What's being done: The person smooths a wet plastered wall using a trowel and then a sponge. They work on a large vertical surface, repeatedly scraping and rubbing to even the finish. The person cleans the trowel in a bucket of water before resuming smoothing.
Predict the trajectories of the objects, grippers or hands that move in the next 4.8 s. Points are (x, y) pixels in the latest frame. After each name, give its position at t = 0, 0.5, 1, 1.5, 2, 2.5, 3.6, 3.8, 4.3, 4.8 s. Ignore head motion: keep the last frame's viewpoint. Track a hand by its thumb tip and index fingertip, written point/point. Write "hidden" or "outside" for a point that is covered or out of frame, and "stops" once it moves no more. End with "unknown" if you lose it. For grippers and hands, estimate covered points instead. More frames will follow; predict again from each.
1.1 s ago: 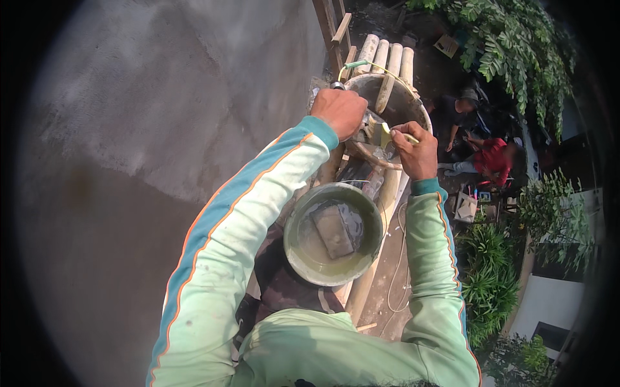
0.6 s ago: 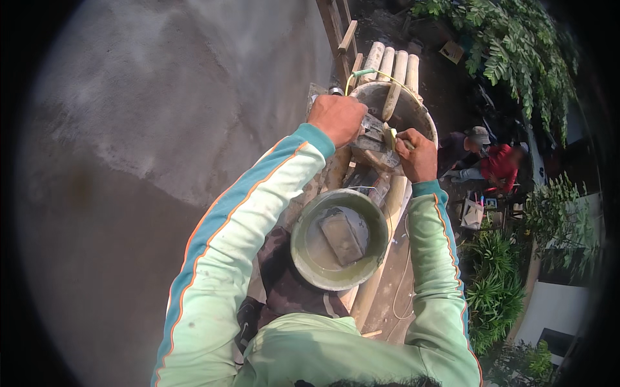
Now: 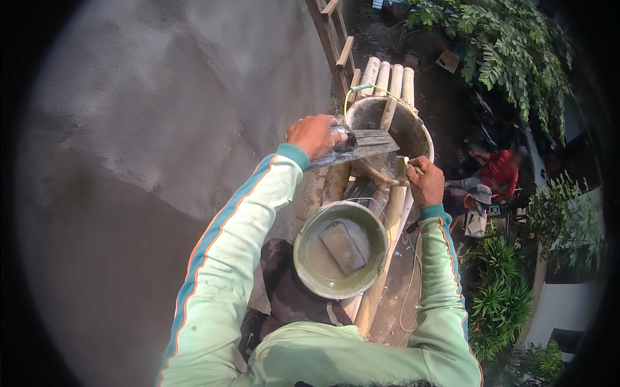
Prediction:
rectangular steel plastering trowel: (351, 147) (340, 152) (355, 164) (345, 163) (349, 166) (330, 131) (329, 109) (340, 86) (364, 85) (363, 77)
yellow-handled paintbrush: (405, 165) (355, 243) (388, 152) (389, 152) (400, 141) (361, 249) (401, 164) (407, 210) (407, 207) (410, 150)
left hand: (341, 137)/(333, 128) (322, 148)/(331, 155) (343, 157)/(350, 164) (333, 155)/(344, 160) (332, 164)/(343, 164) (349, 147)/(344, 135) (348, 131)/(344, 121) (344, 113)/(329, 104) (366, 119)/(342, 102) (374, 106)/(353, 100)
right hand: (410, 166)/(412, 164) (364, 260)/(366, 254) (399, 172)/(399, 164) (397, 161)/(397, 155) (408, 142)/(409, 138) (365, 261)/(369, 259) (408, 165)/(408, 163) (417, 220)/(418, 213) (421, 220)/(420, 210) (431, 165)/(427, 155)

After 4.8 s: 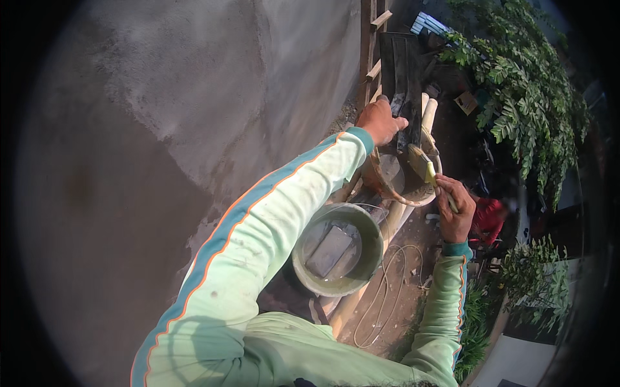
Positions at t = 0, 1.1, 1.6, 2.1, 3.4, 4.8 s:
rectangular steel plastering trowel: (400, 95) (349, 151) (363, 157) (359, 155) (378, 108) (397, 147)
yellow-handled paintbrush: (428, 171) (410, 167) (384, 179) (397, 181) (446, 164) (430, 194)
left hand: (403, 124)/(384, 113) (382, 142)/(384, 151) (371, 153)/(384, 137) (370, 153)/(383, 139) (374, 110)/(379, 107) (377, 148)/(369, 129)
right hand: (442, 189)/(442, 179) (415, 182)/(418, 175) (383, 203)/(385, 193) (396, 204)/(397, 199) (452, 186)/(451, 178) (441, 200)/(438, 197)

